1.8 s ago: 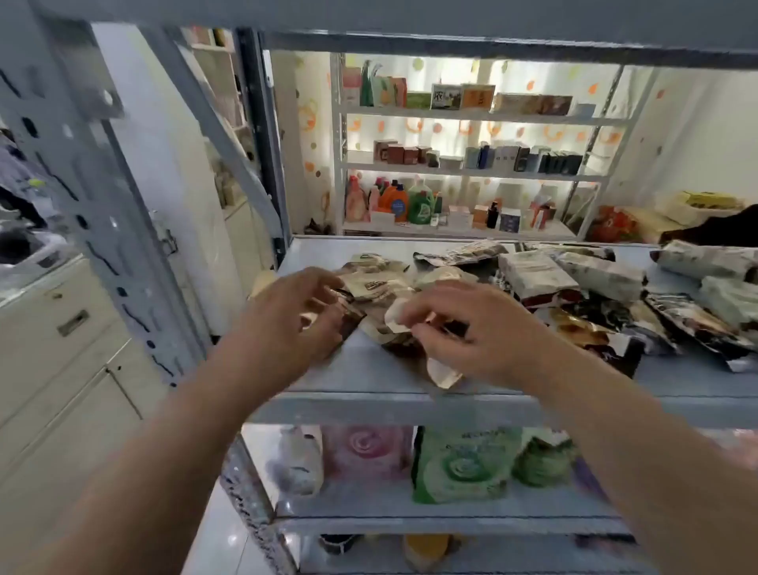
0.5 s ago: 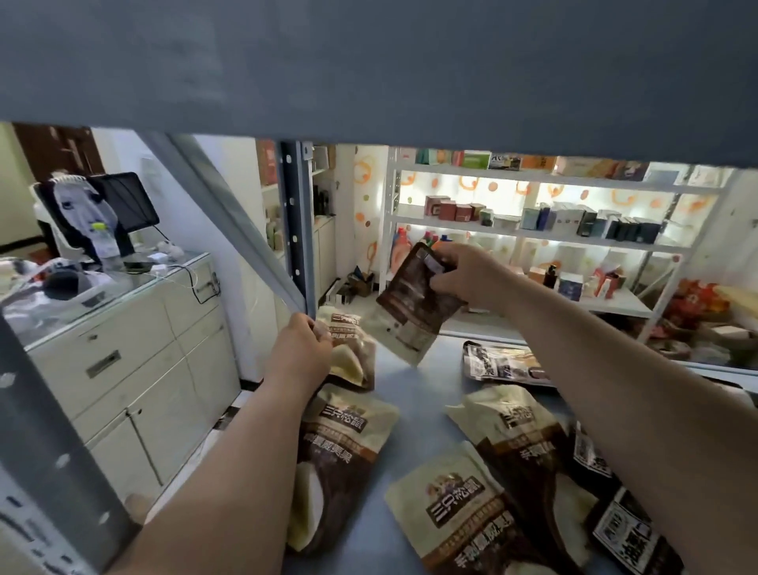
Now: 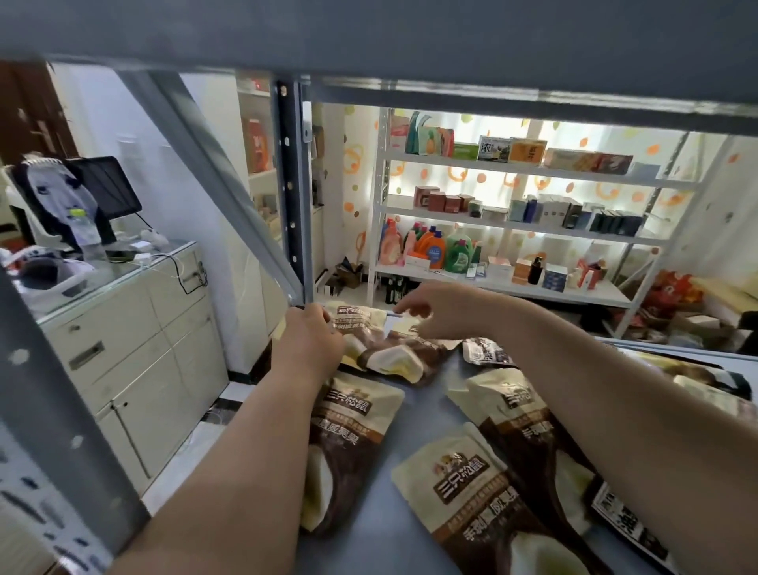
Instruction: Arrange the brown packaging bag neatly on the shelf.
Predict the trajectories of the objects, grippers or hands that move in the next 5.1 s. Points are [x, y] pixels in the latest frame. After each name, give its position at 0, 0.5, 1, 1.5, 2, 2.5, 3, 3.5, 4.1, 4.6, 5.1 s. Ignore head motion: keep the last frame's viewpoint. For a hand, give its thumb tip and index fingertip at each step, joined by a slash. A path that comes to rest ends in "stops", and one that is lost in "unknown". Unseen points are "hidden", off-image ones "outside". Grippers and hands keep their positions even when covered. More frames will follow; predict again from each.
brown and cream snack bag: [403, 353] [417, 350] [417, 341] [426, 341] stops
brown and cream snack bag: [346, 445] [346, 445] [346, 445] [356, 431] [314, 436] [321, 448] stops
brown and cream snack bag: [486, 510] [486, 510] [486, 510] [485, 546] [415, 449] [426, 439] stops
brown and cream snack bag: [527, 433] [527, 433] [527, 433] [527, 433] [527, 433] [515, 436] [551, 447] [551, 421] [442, 432] [482, 412] [527, 484]
brown and cream snack bag: hidden hidden hidden hidden hidden hidden hidden hidden [527, 433] [546, 341] [479, 361]
white snack packet with red label: [645, 419] [645, 419] [645, 419] [645, 419] [645, 419] [645, 419] [603, 402] [647, 416] stops
left hand: [334, 324]/[328, 317] [349, 326]/[347, 303] [363, 348]/[368, 320] [362, 449]/[373, 430] [346, 454]/[357, 408] [344, 458]/[355, 415] [575, 457]/[556, 372] [574, 468]/[549, 418] [438, 425]/[437, 421] [497, 439]/[490, 433] [573, 493]/[561, 459]
right hand: [417, 330]/[397, 314] [438, 334]/[393, 331] [406, 354]/[407, 322] [481, 550]/[432, 473] [396, 430]/[406, 411] [528, 471]/[524, 401] [603, 434]/[569, 377] [555, 394]/[521, 351] [527, 447]/[467, 365] [544, 323]/[537, 305] [467, 340]/[457, 317]

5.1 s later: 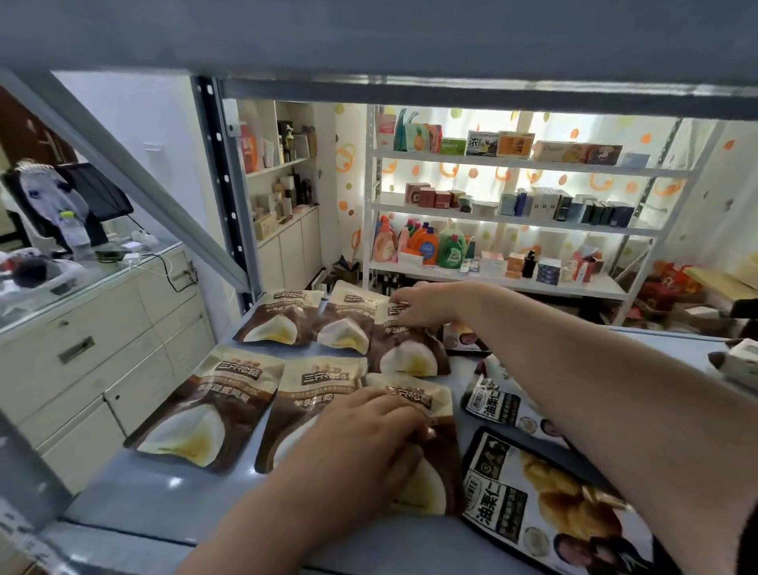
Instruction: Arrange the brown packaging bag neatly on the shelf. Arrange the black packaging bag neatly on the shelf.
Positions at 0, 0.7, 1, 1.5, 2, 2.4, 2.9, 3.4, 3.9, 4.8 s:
brown and cream snack bag: [406, 340] [411, 334] [408, 331] [415, 335] [422, 340] stops
black chestnut pouch: [464, 338] [471, 329] [517, 273] [694, 277] [699, 291] [687, 290] [686, 264] [572, 294] stops
black chestnut pouch: [594, 345] [594, 345] [594, 345] [594, 345] [626, 365] [634, 372] [549, 284] [483, 292] [486, 288] [486, 295]
white snack packet with red label: [629, 386] [629, 386] [629, 386] [629, 386] [629, 386] [629, 386] [629, 386] [629, 386] [629, 386] [596, 370]
left hand: [427, 444]/[435, 419] [442, 379]/[423, 327] [444, 372]/[427, 329] [556, 333]/[518, 339] [589, 341]/[549, 341] [631, 360]/[565, 350] [561, 277]/[554, 248] [483, 288]/[498, 253] [486, 287]/[492, 239] [468, 269]/[483, 251]
right hand: [393, 320]/[391, 300] [470, 349]/[468, 310] [529, 272]/[525, 266] [667, 282]/[671, 262] [650, 296]/[641, 284] [656, 298]/[647, 281] [664, 281]/[679, 247] [588, 289]/[586, 244] [585, 292]/[578, 237] [607, 383]/[576, 345]

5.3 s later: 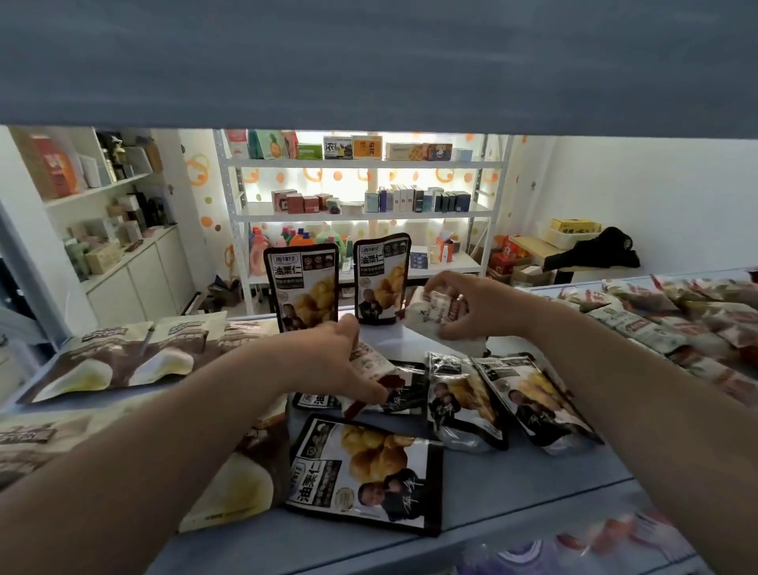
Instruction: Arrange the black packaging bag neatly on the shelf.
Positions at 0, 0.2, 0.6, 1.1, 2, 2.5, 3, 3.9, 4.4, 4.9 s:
black chestnut pouch: [367, 391] [367, 391] [367, 391] [367, 391] [367, 391] [363, 390] [365, 386] [307, 302] [332, 322] [329, 316]
black chestnut pouch: [464, 401] [464, 401] [464, 401] [464, 401] [464, 401] [458, 401] [454, 398] [425, 294] [411, 308] [413, 302]
black chestnut pouch: [365, 472] [365, 472] [365, 472] [365, 472] [365, 472] [365, 472] [365, 472] [365, 472] [365, 472] [383, 480]
white snack packet with red label: [370, 368] [392, 348] [468, 313] [468, 315] [479, 306] [483, 298] stops
white snack packet with red label: [441, 314] [483, 300] [528, 264] [533, 284] [512, 297] [523, 295] stops
left hand: [388, 400]/[358, 353] [411, 374]/[391, 325] [495, 321]/[478, 282] [495, 323]/[485, 295] [499, 298]/[484, 278] [426, 381]/[380, 360] [408, 380]/[321, 350] [315, 279]/[327, 269] [331, 294]/[334, 276] [409, 426]/[370, 394]
right hand: [439, 333]/[427, 292] [471, 307]/[468, 272] [515, 259]/[521, 243] [519, 280]/[518, 262] [508, 287]/[502, 276] [474, 380]/[439, 340] [469, 412]/[419, 339] [428, 285]/[414, 259] [411, 291]/[385, 268] [484, 351]/[482, 331]

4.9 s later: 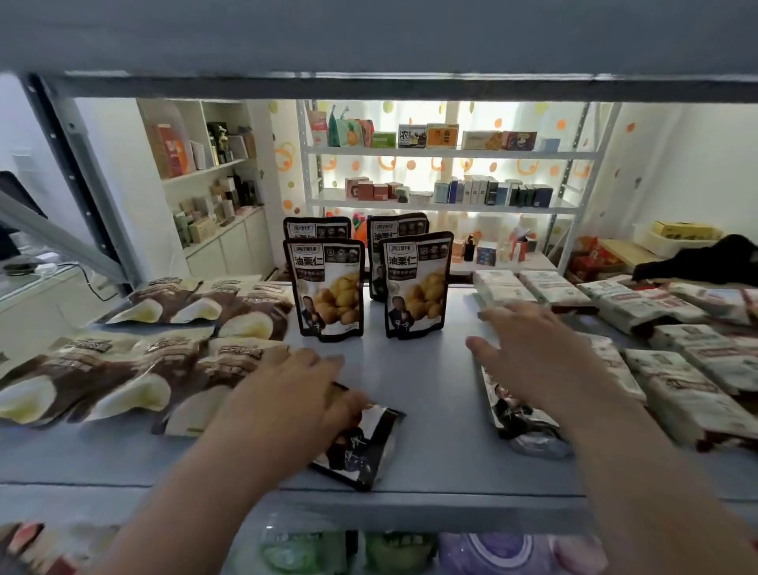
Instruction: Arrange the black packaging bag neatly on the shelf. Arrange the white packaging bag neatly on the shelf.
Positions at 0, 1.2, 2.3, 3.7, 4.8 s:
black chestnut pouch: [349, 439] [372, 410] [320, 334] [371, 332] [371, 332]
black chestnut pouch: [523, 409] [464, 386] [438, 327] [405, 324] [405, 324]
white snack packet with red label: [614, 365] [614, 365] [614, 365] [543, 360] [497, 343]
white snack packet with red label: [687, 397] [687, 397] [687, 397] [652, 377] [653, 356]
white snack packet with red label: [711, 353] [711, 353] [711, 353] [711, 353] [733, 360]
left hand: [361, 386]/[346, 356] [377, 422]/[326, 337] [302, 366]/[289, 328] [593, 402]/[600, 365] [678, 403]/[682, 344]
right hand: [470, 334]/[480, 315] [448, 391]/[483, 354] [438, 356]/[449, 337] [656, 422]/[645, 365] outside/[750, 341]

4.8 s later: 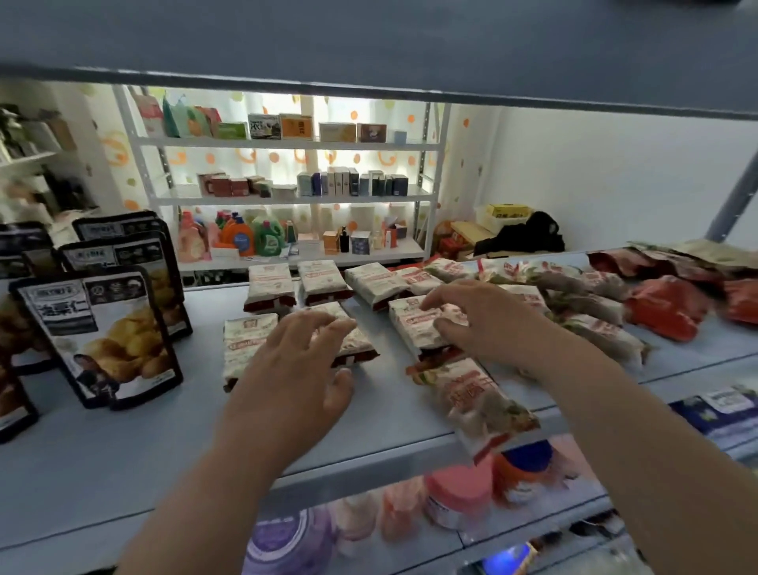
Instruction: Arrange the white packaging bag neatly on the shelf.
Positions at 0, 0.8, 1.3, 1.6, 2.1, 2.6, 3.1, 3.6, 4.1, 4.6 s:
red-trimmed dried longan bag: [417, 279] [417, 279] [426, 286] [427, 290] [441, 277] [449, 273] stops
red-trimmed dried longan bag: [450, 270] [467, 274] [449, 256] [477, 257] [488, 235] [482, 271] [489, 265] stops
red-trimmed dried longan bag: [471, 321] [471, 321] [471, 321] [471, 321] [471, 321] [471, 321] [471, 321] [486, 320] [489, 305] [485, 305]
red-trimmed dried longan bag: [520, 309] [520, 309] [520, 309] [520, 309] [520, 309] [520, 309] [520, 309] [536, 302] [532, 275] [524, 291]
left hand: [343, 375]/[348, 321] [406, 290]/[409, 283] [435, 287]/[421, 267] [441, 297]/[433, 270] [456, 285]/[448, 259] [457, 270]/[445, 252] [490, 291]/[475, 272] [493, 341]/[481, 290] [513, 316]/[488, 284] [504, 318]/[490, 284]
right hand: [435, 324]/[420, 308] [438, 291]/[403, 262] [450, 274]/[437, 242] [471, 271]/[471, 246] [472, 234]/[482, 227] [470, 263]/[466, 252] [527, 273]/[493, 262] [564, 327]/[506, 281] [555, 298]/[512, 262] [527, 305]/[500, 279]

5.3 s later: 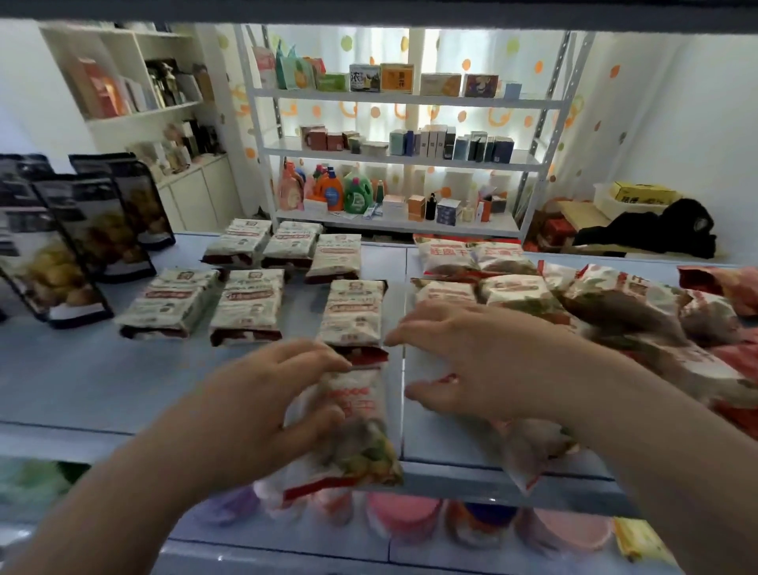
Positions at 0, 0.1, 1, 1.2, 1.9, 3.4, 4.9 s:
white snack packet with red label: [249, 305] [249, 305] [253, 299] [250, 304] [250, 304] [250, 304] [235, 295]
red-trimmed dried longan bag: [343, 427] [354, 424] [323, 419] [427, 379] [443, 375] [461, 398] hidden
red-trimmed dried longan bag: [533, 439] [533, 439] [533, 439] hidden hidden [539, 399] hidden
left hand: [345, 418]/[361, 367] [343, 478]/[351, 392] [258, 353]/[270, 313] [303, 362]/[314, 315] [366, 372]/[372, 339] [475, 450]/[496, 375] [286, 354]/[318, 304]
right hand: [398, 390]/[375, 331] [364, 434]/[347, 367] [333, 473]/[294, 396] [428, 425]/[410, 352] [449, 407]/[417, 347] [519, 373]/[532, 334] [320, 264]/[325, 248]

